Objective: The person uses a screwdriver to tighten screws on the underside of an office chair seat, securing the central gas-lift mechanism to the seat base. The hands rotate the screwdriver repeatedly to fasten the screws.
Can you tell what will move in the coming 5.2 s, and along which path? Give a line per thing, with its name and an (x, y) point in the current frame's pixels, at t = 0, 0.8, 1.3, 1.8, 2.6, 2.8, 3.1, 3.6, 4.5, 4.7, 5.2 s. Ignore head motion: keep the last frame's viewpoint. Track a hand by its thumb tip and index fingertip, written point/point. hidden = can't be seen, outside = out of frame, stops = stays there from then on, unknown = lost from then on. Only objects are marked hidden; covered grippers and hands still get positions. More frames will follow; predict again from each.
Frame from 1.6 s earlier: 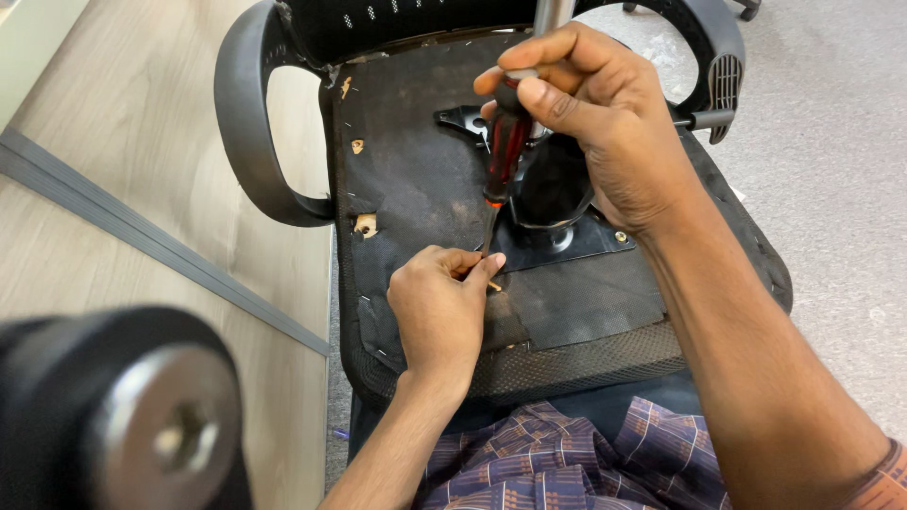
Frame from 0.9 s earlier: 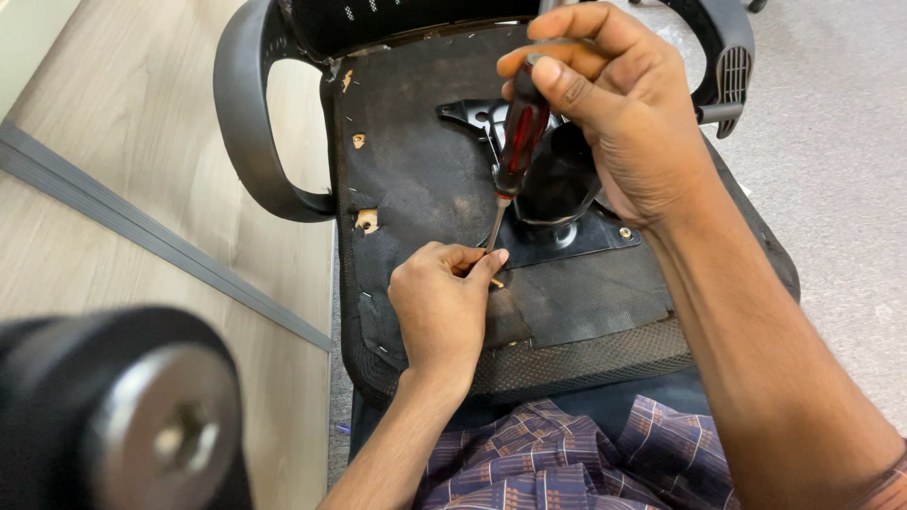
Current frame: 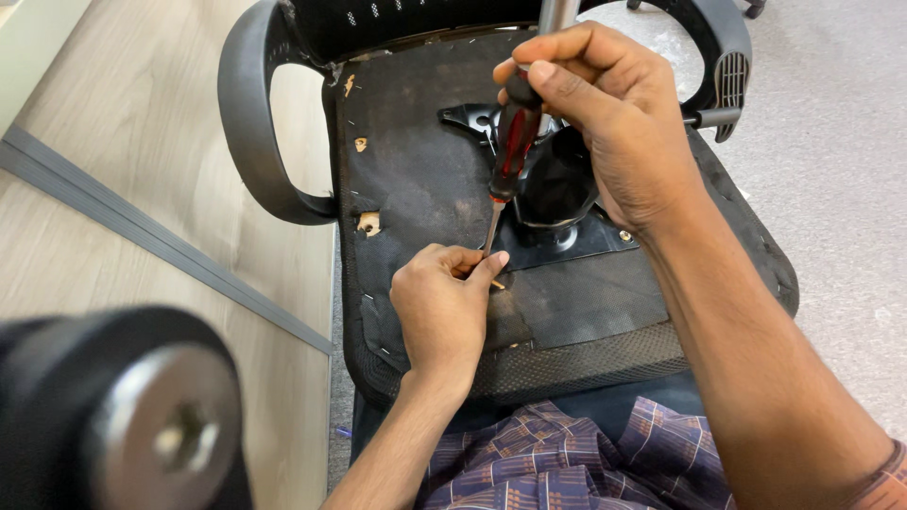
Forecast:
right hand: (545, 86)/(536, 69) (518, 86)/(528, 54) (529, 83)/(542, 80) (516, 97)/(529, 85) (528, 82)/(531, 68) (533, 80)/(528, 52) (503, 97)/(507, 63) (527, 92)/(523, 59) (519, 97)/(513, 70) (522, 104)/(513, 75) (521, 92)/(507, 69)

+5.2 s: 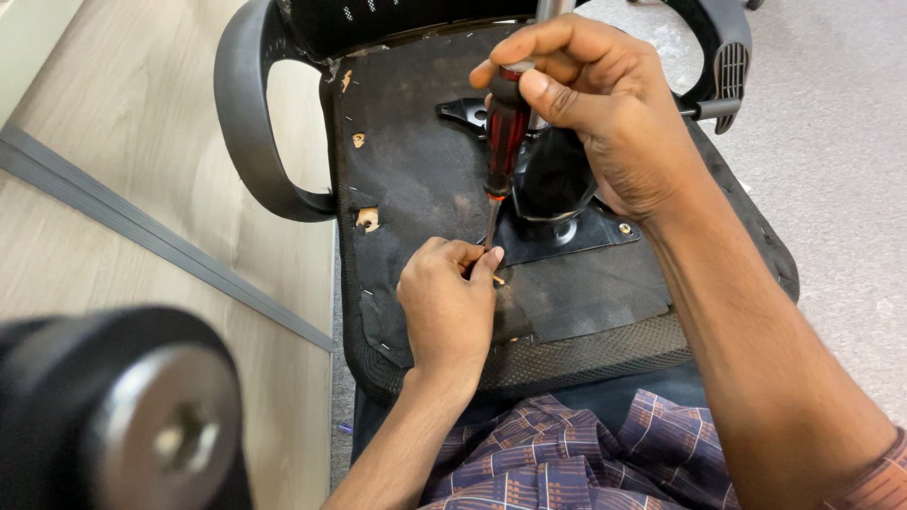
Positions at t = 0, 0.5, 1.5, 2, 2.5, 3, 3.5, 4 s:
left hand: (500, 249)/(484, 257) (500, 249)/(484, 254) (500, 249)/(484, 257) (498, 248)/(484, 251) (496, 250)/(489, 239) stops
right hand: (516, 83)/(502, 61) (522, 75)/(512, 47) (536, 67)/(528, 42) (533, 64)/(528, 41) (518, 72)/(522, 51) (527, 82)/(535, 73) (531, 75)/(520, 45) (539, 63)/(528, 62)

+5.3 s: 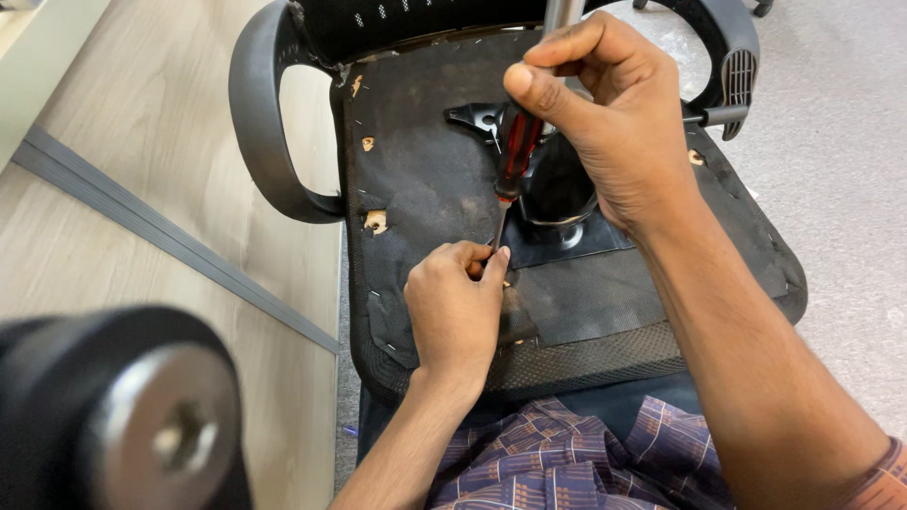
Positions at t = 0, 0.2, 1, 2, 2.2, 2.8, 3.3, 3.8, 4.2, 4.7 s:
right hand: (519, 78)/(534, 73) (550, 66)/(548, 57) (521, 65)/(536, 59) (531, 64)/(530, 36) (544, 60)/(534, 52) (515, 75)/(525, 53) (514, 84)/(530, 52) (528, 71)/(530, 45) (502, 86)/(515, 57) (507, 89)/(520, 67)

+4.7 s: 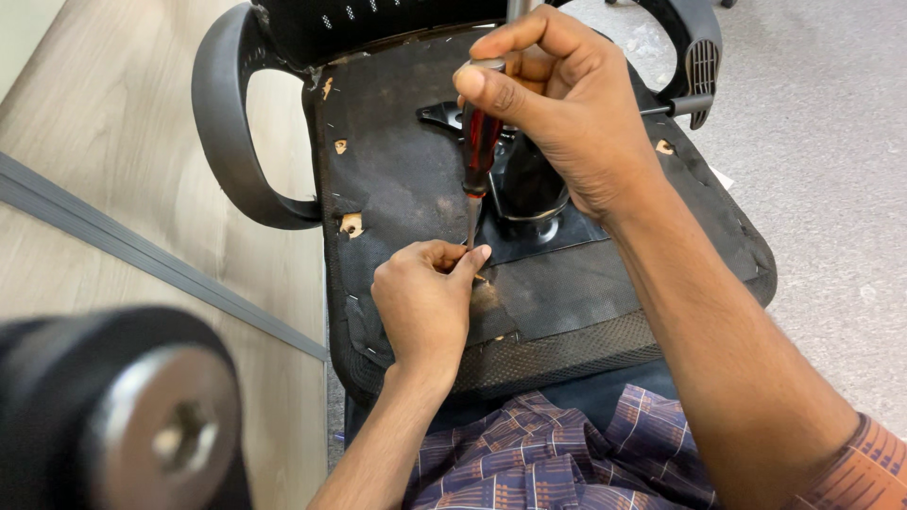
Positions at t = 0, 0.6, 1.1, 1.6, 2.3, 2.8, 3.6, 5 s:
right hand: (466, 86)/(479, 64) (473, 79)/(475, 70) (484, 64)/(490, 56) (491, 68)/(489, 45) (483, 80)/(479, 59) (468, 86)/(460, 50) (471, 71)/(471, 63) (464, 67)/(474, 58)

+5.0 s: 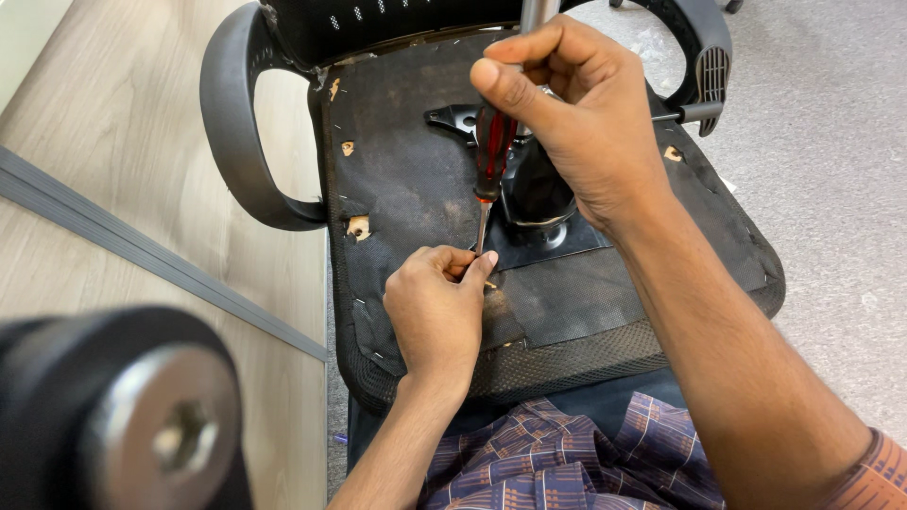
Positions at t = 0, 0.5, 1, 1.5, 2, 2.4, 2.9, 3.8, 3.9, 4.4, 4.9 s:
right hand: (481, 74)/(490, 65) (483, 71)/(485, 66) (488, 71)/(490, 67) (496, 68)/(498, 56) (513, 62)/(508, 52) (497, 60)/(492, 56) (511, 63)/(502, 55) (486, 86)/(488, 58) (492, 76)/(487, 45) (506, 74)/(498, 54) (509, 66)/(502, 58)

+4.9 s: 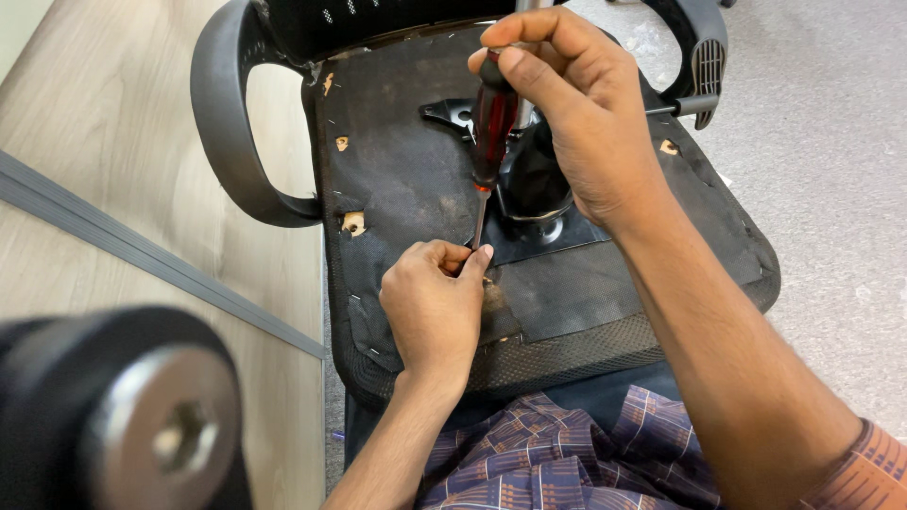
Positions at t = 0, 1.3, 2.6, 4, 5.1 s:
right hand: (503, 56)/(496, 48) (502, 57)/(497, 51) (519, 54)/(503, 40) (508, 49)/(506, 40) (484, 60)/(490, 50)

